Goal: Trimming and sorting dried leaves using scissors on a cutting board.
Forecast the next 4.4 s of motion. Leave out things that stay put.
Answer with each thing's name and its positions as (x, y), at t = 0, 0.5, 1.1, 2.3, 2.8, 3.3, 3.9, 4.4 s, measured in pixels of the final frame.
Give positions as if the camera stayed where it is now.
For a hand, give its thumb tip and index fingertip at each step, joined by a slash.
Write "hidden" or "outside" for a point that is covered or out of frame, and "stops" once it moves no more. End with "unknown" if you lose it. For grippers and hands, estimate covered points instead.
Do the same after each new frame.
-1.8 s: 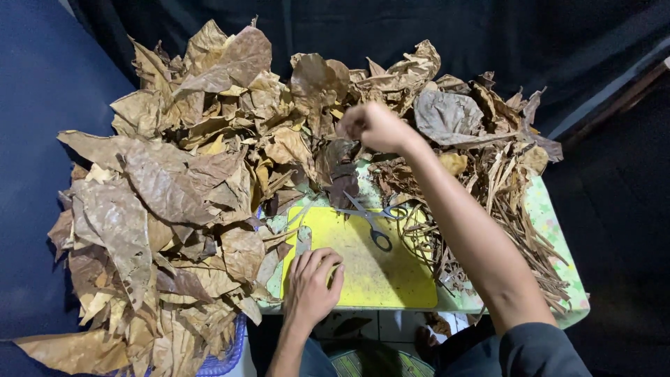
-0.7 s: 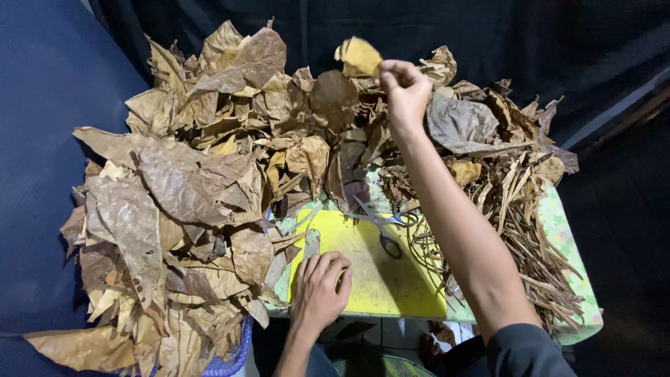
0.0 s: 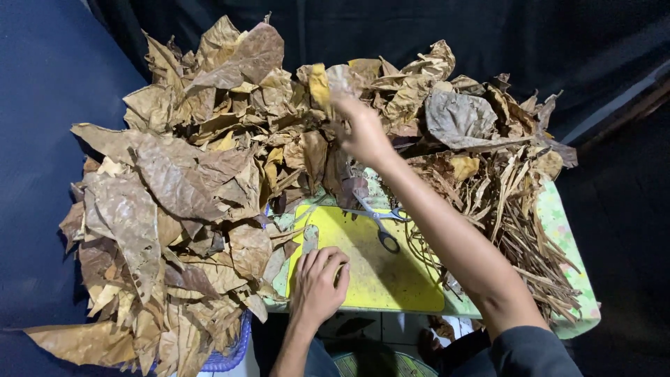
small yellow leaf: (319, 87) (335, 92) stops
crumpled tan leaf: (313, 155) (308, 147) (367, 82) hidden hidden hidden hidden hidden
long yellow-tan leaf: hidden hidden hidden (290, 99) (350, 49) (285, 107) stops
right hand: (338, 127)/(320, 100) (341, 172)/(325, 132) (356, 120)/(396, 88) (310, 111)/(309, 91) (362, 64)/(367, 63) (333, 121)/(316, 102) (355, 186)/(346, 179) (255, 142)/(231, 132)

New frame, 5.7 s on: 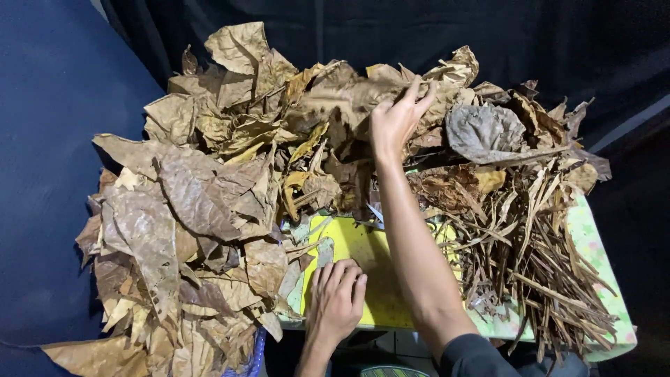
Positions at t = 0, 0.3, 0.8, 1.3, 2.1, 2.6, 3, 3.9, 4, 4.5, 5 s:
broad brown leaf with dark wrinkled face: hidden hidden (196, 81) (196, 81) (196, 81) (196, 81) (196, 81) (196, 81) (195, 82) (169, 25) outside
large pinkish-brown leaf: (351, 105) (372, 118) stops
curled tan veined leaf: (240, 48) (240, 48) (240, 48) (250, 38) (260, 35) (292, 17) (237, 126) (230, 134) stops
left hand: (363, 278)/(360, 277) (360, 280)/(355, 278) (361, 274)/(356, 278) (345, 283)/(356, 266) (359, 275)/(356, 278) stops
right hand: (389, 105)/(421, 75) (323, 107)/(299, 86) (248, 116)/(260, 130) (283, 84)/(264, 80) (254, 78)/(248, 68) (323, 14)/(324, 8) (280, 104)/(256, 88) (253, 98)/(250, 99) (261, 93)/(251, 88) (251, 52)/(245, 56) (271, 71)/(270, 65)

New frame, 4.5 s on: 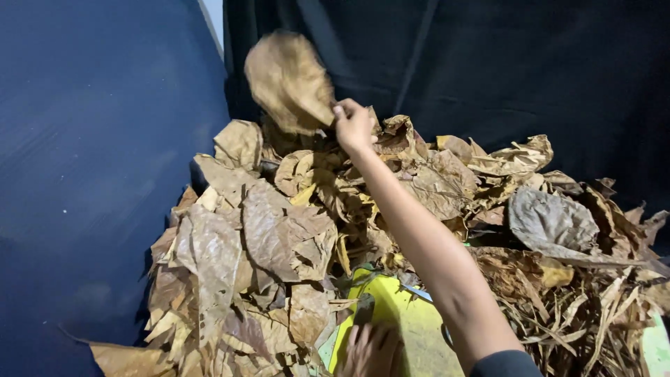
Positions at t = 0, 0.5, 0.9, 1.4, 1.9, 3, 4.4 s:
blue-handled scissors: (421, 294) (421, 294) (421, 294) (421, 294) (421, 294) outside outside
broad brown leaf with dark wrinkled face: (290, 84) (326, 77) (432, 249) outside outside outside outside
left hand: (397, 347)/(395, 333) (399, 345)/(395, 350) (407, 363)/(404, 357) outside outside outside/(416, 361) outside
right hand: (338, 107)/(332, 110) (358, 130)/(360, 127) (446, 274)/(447, 243) outside (488, 359)/(473, 332) outside outside

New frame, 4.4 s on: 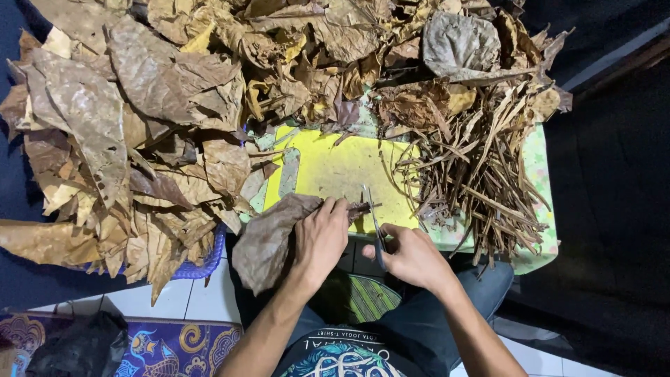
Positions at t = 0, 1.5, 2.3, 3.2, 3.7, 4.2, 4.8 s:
blue-handled scissors: (376, 227) (373, 198) (375, 197) (375, 196) (378, 197) (385, 195) (372, 201)
broad brown leaf with dark wrinkled face: (276, 237) (276, 202) (278, 200) (278, 218) (282, 222) (279, 224) (271, 237)
left hand: (345, 215)/(346, 207) (350, 192)/(354, 185) (354, 189)/(354, 185) (354, 192)/(350, 195) (352, 195)/(349, 200) (351, 198)/(349, 200) (342, 208)/(339, 208)
right hand: (362, 251)/(379, 254) (375, 227)/(385, 216) (365, 222)/(388, 223) (365, 230)/(380, 229) (374, 227)/(379, 224) (371, 229)/(380, 226) (369, 234)/(377, 232)

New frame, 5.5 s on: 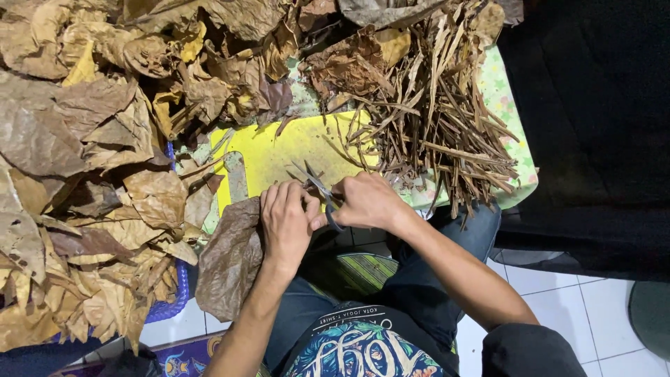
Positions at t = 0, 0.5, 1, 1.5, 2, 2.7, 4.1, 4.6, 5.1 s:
blue-handled scissors: (322, 192) (323, 190) (321, 194) (322, 143) (309, 136) (309, 136) (310, 170) (320, 154) (391, 196)
broad brown leaf with dark wrinkled face: (232, 253) (229, 249) (227, 255) (224, 215) (229, 215) (234, 210) (235, 204) (243, 188) (233, 196)
left hand: (305, 200)/(302, 202) (306, 199)/(303, 203) (301, 199)/(298, 205) (312, 198)/(312, 202) (308, 201)/(313, 199) (313, 202)/(320, 198) (299, 209)/(309, 210) (314, 211)/(303, 178) (301, 200)/(297, 196)
right hand: (339, 218)/(350, 213) (332, 222)/(346, 216) (346, 213)/(348, 210) (339, 173)/(343, 149) (321, 163)/(311, 156) (397, 145)/(394, 137) (310, 198)/(313, 166) (322, 183)/(322, 152) (396, 220)/(409, 206)

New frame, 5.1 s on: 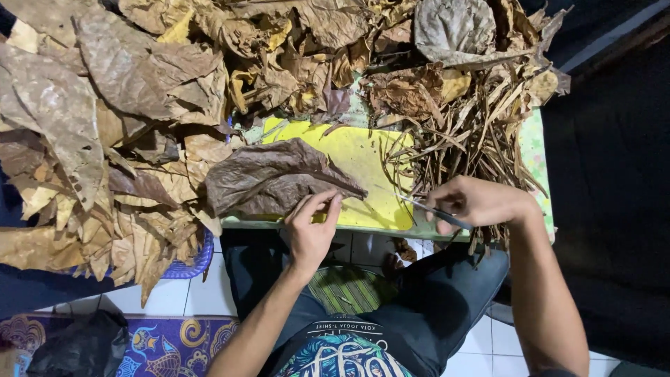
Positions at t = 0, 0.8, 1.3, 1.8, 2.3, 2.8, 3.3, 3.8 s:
blue-handled scissors: (434, 212) (417, 215) (416, 216) (414, 218) (413, 217) (406, 215) (398, 212) (389, 207)
broad brown leaf with dark wrinkled face: (277, 179) (289, 169) (292, 166) (300, 167) (305, 169) (300, 175) stops
left hand: (338, 199)/(336, 194) (347, 203)/(347, 201) (350, 205)/(351, 204) (357, 209)/(361, 210) (343, 192)/(338, 186) (349, 205)/(343, 197) (347, 203)/(341, 201) (347, 208)/(344, 203)
right hand: (428, 238)/(437, 229) (420, 242)/(416, 230) (416, 246)/(413, 233) (414, 245)/(419, 233) (406, 243)/(408, 224) (401, 236)/(398, 214) (402, 237)/(405, 215) (427, 213)/(397, 204)

